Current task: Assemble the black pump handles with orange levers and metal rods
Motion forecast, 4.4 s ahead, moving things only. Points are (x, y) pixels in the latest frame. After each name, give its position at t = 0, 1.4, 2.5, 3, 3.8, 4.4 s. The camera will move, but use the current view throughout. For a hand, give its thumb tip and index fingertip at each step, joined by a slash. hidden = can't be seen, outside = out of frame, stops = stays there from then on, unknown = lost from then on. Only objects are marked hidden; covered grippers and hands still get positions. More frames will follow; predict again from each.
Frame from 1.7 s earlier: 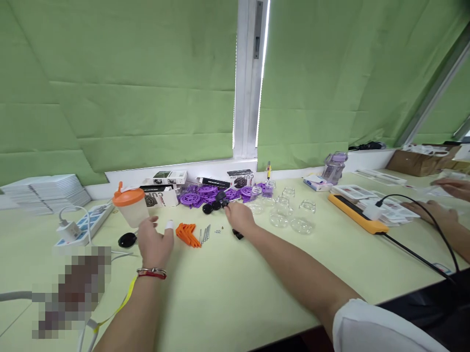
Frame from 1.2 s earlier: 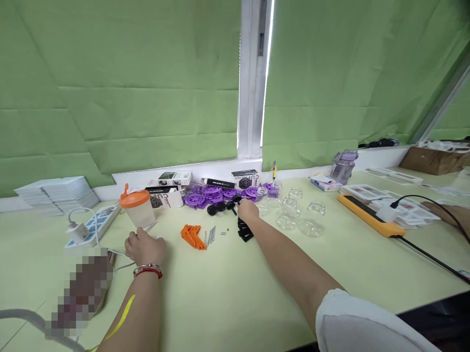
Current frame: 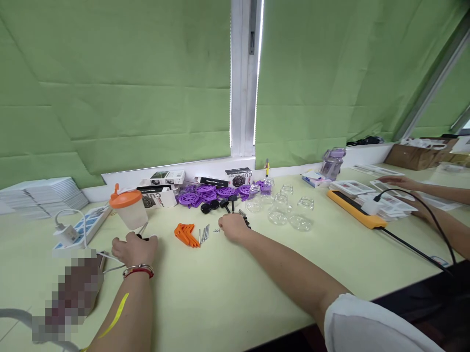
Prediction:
black pump handle with round cap and metal rod: (141, 238) (205, 250) stops
left hand: (154, 235)/(139, 236) (213, 255)/(217, 244) (217, 256)/(218, 247) stops
right hand: (229, 229)/(223, 230) (241, 233)/(241, 234) (238, 240)/(238, 239) (238, 238)/(238, 239) (238, 236)/(239, 238) (237, 240)/(240, 243)

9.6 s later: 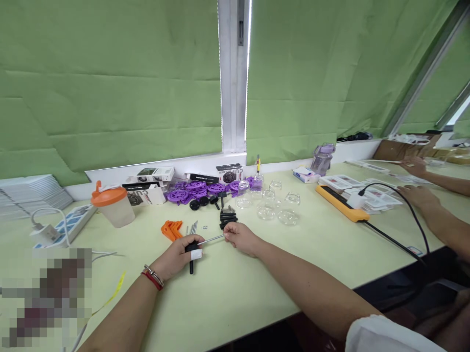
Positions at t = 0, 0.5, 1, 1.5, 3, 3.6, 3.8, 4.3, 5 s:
black pump handle with round cap and metal rod: (192, 247) (192, 247) (198, 244) (196, 241) (172, 213) stops
black pump handle: hidden hidden hidden hidden (225, 225) (229, 229) (229, 232) (211, 240) (206, 239)
left hand: (203, 252)/(205, 246) (204, 252)/(206, 244) (200, 243)/(202, 241) (194, 238)/(198, 233) (169, 214)/(167, 207) (208, 232)/(206, 230) (211, 241)/(210, 237) (215, 240)/(214, 235) (213, 238)/(210, 238)
right hand: (225, 236)/(225, 237) (226, 234)/(226, 236) (226, 227)/(229, 230) (225, 228)/(229, 232) (225, 228)/(225, 237) (233, 231)/(227, 229) (232, 233)/(226, 232) (223, 233)/(220, 233) (229, 213)/(225, 215)

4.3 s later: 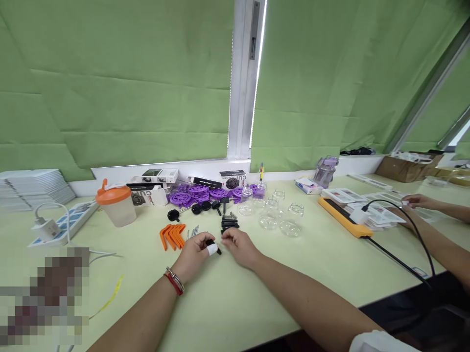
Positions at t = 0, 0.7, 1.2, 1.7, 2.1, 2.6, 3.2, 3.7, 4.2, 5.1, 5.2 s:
small metal valve insert: hidden hidden hidden hidden hidden hidden hidden (225, 219) (220, 218) (213, 239) (213, 239)
left hand: (217, 246)/(216, 241) (215, 244)/(212, 244) (216, 245)/(212, 245) (217, 245)/(214, 246) (217, 246)/(213, 246) (217, 246)/(214, 247) (217, 246)/(214, 247) (218, 248)/(216, 249) (218, 250)/(213, 252) (218, 251)/(218, 255) (219, 250)/(218, 254)
right hand: (225, 240)/(222, 240) (231, 219)/(227, 221) (233, 219)/(228, 222) (234, 221)/(228, 221) (233, 215)/(228, 216) (229, 220)/(226, 220) (230, 218)/(226, 221) (230, 219)/(227, 221) (221, 218)/(219, 220) (214, 240)/(214, 242) (213, 240)/(214, 242)

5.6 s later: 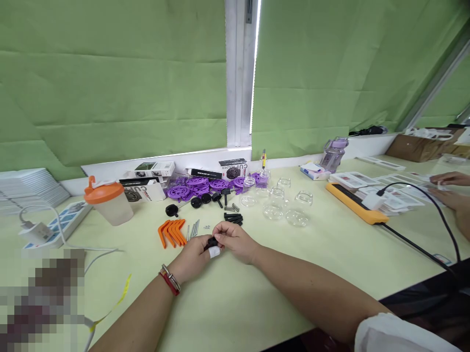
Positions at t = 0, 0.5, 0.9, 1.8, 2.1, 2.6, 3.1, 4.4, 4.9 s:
small silver screw: hidden hidden hidden hidden hidden (244, 208) (241, 209) (219, 239) (219, 239)
left hand: (220, 248)/(223, 249) (221, 248)/(221, 251) (221, 249)/(216, 254) (222, 250)/(214, 256) (221, 251)/(214, 257) (221, 250)/(214, 256) (221, 251)/(215, 256) (220, 250)/(224, 252) (222, 250)/(223, 252)
right hand: (213, 237)/(215, 238) (213, 237)/(215, 238) (222, 221)/(220, 224) (247, 212)/(245, 214) (245, 211)/(242, 215) (251, 216)/(248, 215) (245, 212)/(238, 202) (218, 245)/(209, 245) (218, 245)/(210, 245)

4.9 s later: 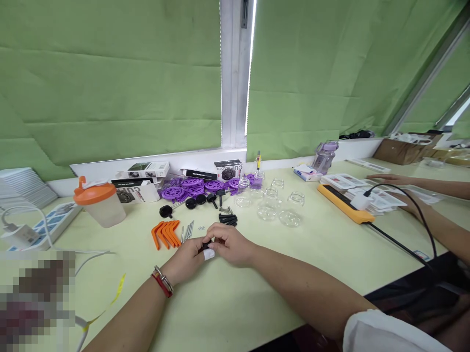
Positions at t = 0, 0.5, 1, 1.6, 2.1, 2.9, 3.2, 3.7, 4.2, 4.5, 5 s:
black pump handle: (206, 246) (205, 246) (204, 246) (204, 246) (205, 245) (205, 244) (204, 244) (204, 244) (209, 254) (202, 260) (190, 266)
left hand: (216, 251)/(217, 253) (216, 250)/(218, 250) (216, 250)/(218, 249) (216, 250)/(217, 251) (216, 250)/(214, 254) (216, 250)/(214, 254) (216, 250)/(214, 253) (215, 250)/(214, 255) (213, 252)/(210, 241) (211, 252)/(206, 251) (191, 257)/(191, 257)
right hand: (212, 245)/(204, 245) (211, 245)/(202, 245) (211, 244)/(202, 244) (211, 244)/(202, 244) (210, 245)/(202, 243) (211, 244)/(201, 243) (211, 244)/(201, 243) (211, 244)/(202, 243) (207, 248)/(204, 243) (204, 249)/(206, 246) (198, 264)/(194, 261)

